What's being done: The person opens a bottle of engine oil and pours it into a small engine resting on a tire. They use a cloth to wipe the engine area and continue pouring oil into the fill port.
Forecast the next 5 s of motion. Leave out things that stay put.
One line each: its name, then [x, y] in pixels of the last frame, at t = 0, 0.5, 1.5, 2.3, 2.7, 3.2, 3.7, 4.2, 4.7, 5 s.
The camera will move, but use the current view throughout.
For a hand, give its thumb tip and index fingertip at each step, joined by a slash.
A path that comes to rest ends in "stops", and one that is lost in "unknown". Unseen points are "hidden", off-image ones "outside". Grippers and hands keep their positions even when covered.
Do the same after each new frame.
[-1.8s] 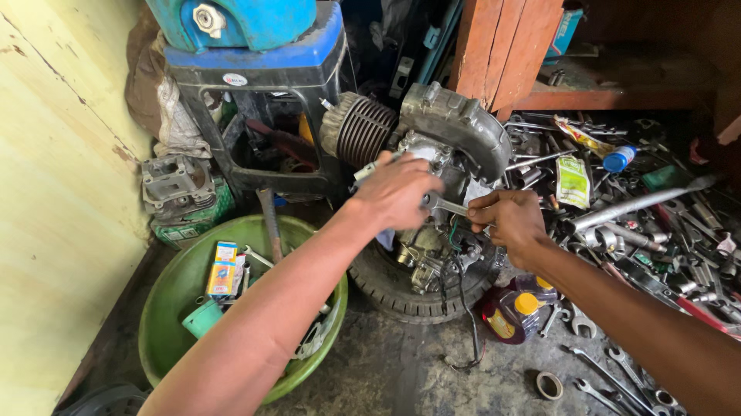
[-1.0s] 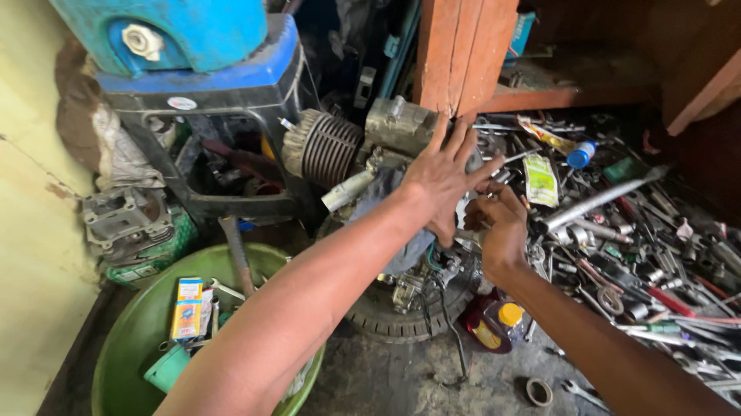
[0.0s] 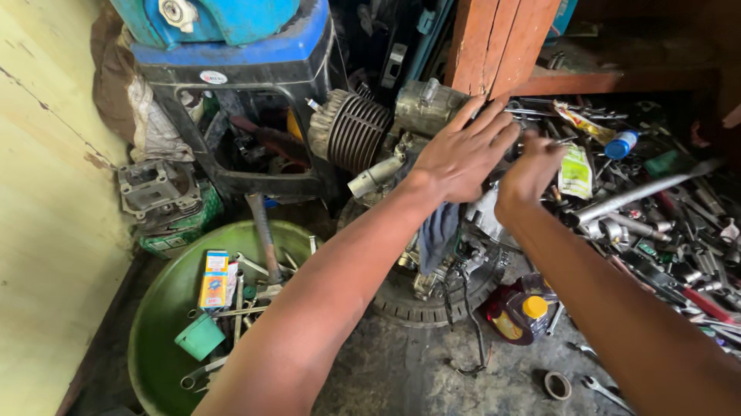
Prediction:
steel open-end wrench: [493, 189] [487, 163] [464, 250] [451, 253] [459, 192] [481, 178] [487, 184] [495, 182] [475, 206] [479, 196]
blue-grey cloth rag: [435, 231] [444, 228] [373, 369] stops
small grey metal engine: [411, 156] [430, 154] [445, 175] stops
left hand: [470, 167]/[512, 122] [439, 195]/[458, 168] [415, 214]/[422, 201] [411, 217]/[422, 203] [424, 221]/[411, 206] [441, 210]/[417, 207] [437, 206]/[416, 208] [441, 208]/[410, 207] [436, 208]/[414, 191] [445, 205]/[413, 204]
right hand: [536, 133]/[539, 136] [489, 153]/[520, 131] [467, 271]/[469, 270] [435, 250]/[441, 264] [472, 197]/[471, 181] [490, 186]/[497, 169] [496, 191]/[502, 179] [500, 192]/[505, 186] [464, 238]/[469, 224] [460, 235]/[463, 216]

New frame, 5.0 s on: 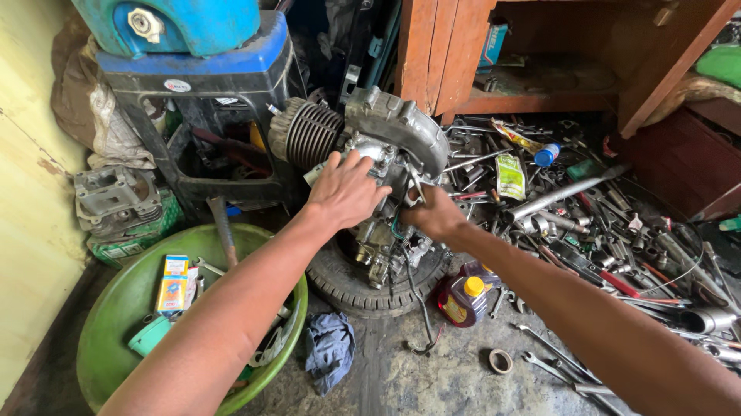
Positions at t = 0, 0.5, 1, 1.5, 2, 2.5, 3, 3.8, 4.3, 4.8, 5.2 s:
steel open-end wrench: [417, 185] [421, 184] [417, 185] [415, 182] [417, 183] [415, 183] [415, 181] [408, 175] [404, 169] [399, 170] [427, 217]
left hand: [387, 191]/[360, 194] [381, 191]/[356, 195] [377, 195]/[363, 186] [379, 189]/[356, 199] [378, 191]/[357, 199] [376, 191]/[356, 193] [370, 187]/[353, 199] [373, 184]/[377, 191] [365, 187]/[371, 182] [386, 176]/[382, 183] [362, 223]/[361, 205]
right hand: [402, 219]/[406, 204] [403, 221]/[408, 204] [395, 218]/[411, 193] [396, 218]/[409, 194] [398, 216]/[409, 192] [399, 217]/[408, 195] [400, 216]/[407, 201] [406, 200]/[406, 167] [390, 181]/[403, 170] [384, 198]/[389, 187] [432, 230]/[426, 228]

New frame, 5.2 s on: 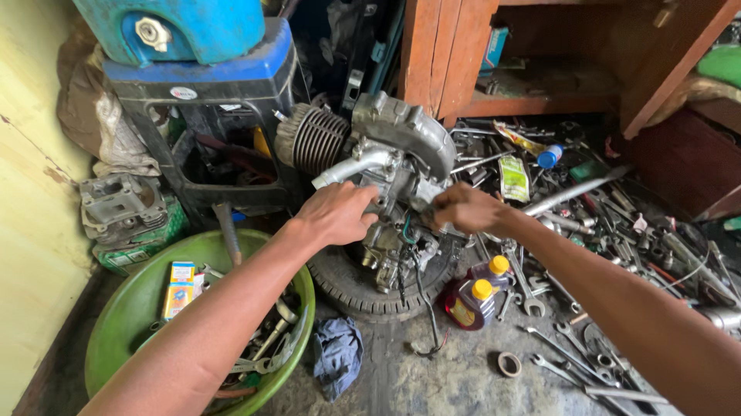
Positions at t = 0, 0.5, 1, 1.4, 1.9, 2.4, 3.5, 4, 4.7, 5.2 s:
steel open-end wrench: [433, 215] [442, 225] [445, 224] [445, 227] [441, 238] [437, 244] [439, 233] stops
blue-grey cloth rag: [337, 355] [337, 355] [337, 355] [337, 355] [337, 355] [348, 360] [398, 209] [387, 187] [395, 197] [386, 186]
left hand: [369, 222]/[366, 203] [360, 234]/[373, 192] [367, 241]/[350, 231] [356, 240]/[342, 242] [336, 337]/[344, 324] [341, 344]/[343, 339] [378, 197]/[366, 203] [382, 186]/[363, 189] [377, 197]/[360, 202] [383, 187]/[363, 193]
right hand: [439, 228]/[432, 226] [452, 243]/[448, 230] [453, 246]/[450, 220] [452, 247]/[450, 224] [455, 258]/[451, 242] [449, 262]/[442, 241] [452, 253]/[453, 249] stops

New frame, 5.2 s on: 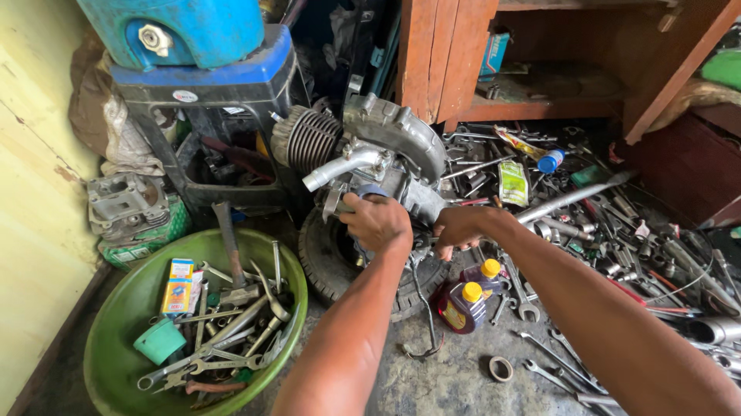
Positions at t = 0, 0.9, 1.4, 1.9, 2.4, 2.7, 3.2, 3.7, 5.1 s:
steel open-end wrench: [431, 243] [432, 234] [433, 234] [423, 235] [423, 235] [425, 232] [426, 259] [447, 317] [461, 368]
blue-grey cloth rag: [370, 196] [381, 227] [379, 215] [364, 192] [358, 189] [364, 238] [309, 337] [335, 361] [335, 361]
left hand: [373, 197]/[354, 202] [359, 193]/[367, 208] [379, 202]/[368, 203] [371, 195]/[362, 196] [375, 198]/[359, 202] [365, 220]/[350, 210] [333, 319]/[325, 309] [412, 364]/[398, 348] [474, 241]/[471, 241]
right hand: [442, 259]/[448, 257] [447, 252]/[446, 247] [448, 252]/[450, 245] [438, 251]/[429, 230] [438, 252]/[430, 231] [440, 249]/[434, 232] [444, 275]/[446, 271] [457, 340]/[454, 322] [485, 268]/[496, 254]

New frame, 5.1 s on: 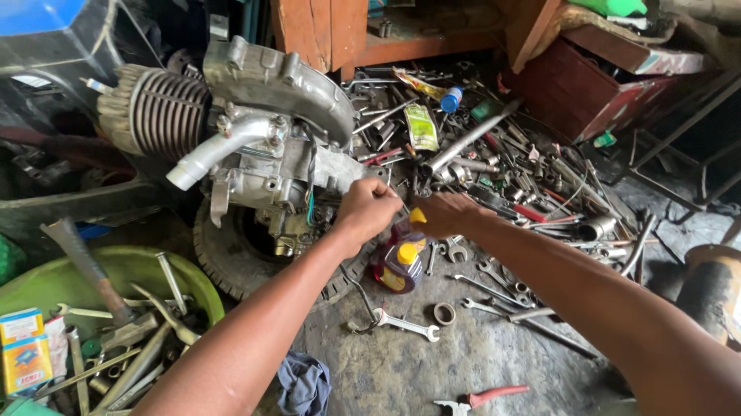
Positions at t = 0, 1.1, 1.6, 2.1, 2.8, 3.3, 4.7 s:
dark red oil bottle with yellow label: [409, 230] [363, 235] [347, 243] [331, 230] [347, 235] [382, 246] [346, 137]
yellow bottle cap: [418, 216] hidden [348, 143] [334, 149] [403, 181] hidden [439, 310]
thin yellow plastic seal strip: hidden hidden [349, 163] [330, 164] [359, 194] [389, 217] [345, 115]
left hand: [398, 205]/[394, 205] [381, 233]/[369, 200] [350, 229]/[368, 191] [343, 223]/[350, 189] [362, 246]/[367, 200] [396, 260]/[395, 222] [382, 134]/[329, 127]
right hand: [411, 228]/[418, 209] [346, 158]/[388, 159] [317, 146]/[357, 148] [336, 185]/[314, 153] [399, 178]/[390, 172] [442, 264]/[421, 254] [348, 192]/[361, 115]

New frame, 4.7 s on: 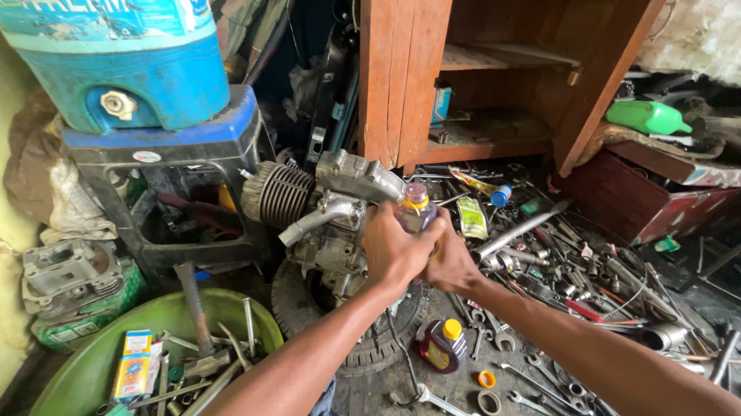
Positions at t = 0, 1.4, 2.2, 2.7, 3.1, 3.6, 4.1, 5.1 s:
blue-grey cloth rag: [324, 401] [324, 401] [324, 401] [324, 401] [324, 401] [324, 401] outside outside
dark red oil bottle with yellow label: [415, 222] [419, 243] [415, 257] [414, 249] [414, 251] [426, 247] [434, 258] [413, 235]
thin yellow plastic seal strip: [415, 207] [361, 410] stops
left hand: [442, 222]/[403, 214] [419, 225]/[417, 214] [411, 230]/[404, 228] [406, 224]/[403, 217] [401, 251]/[388, 212] [346, 375]/[339, 353] outside [347, 275]/[345, 247]
right hand: [411, 264]/[426, 207] [407, 287]/[423, 218] [414, 299]/[407, 233] [410, 289]/[425, 215] [412, 293]/[420, 220] [415, 287]/[431, 225] [421, 299]/[438, 236] [405, 273]/[428, 207]

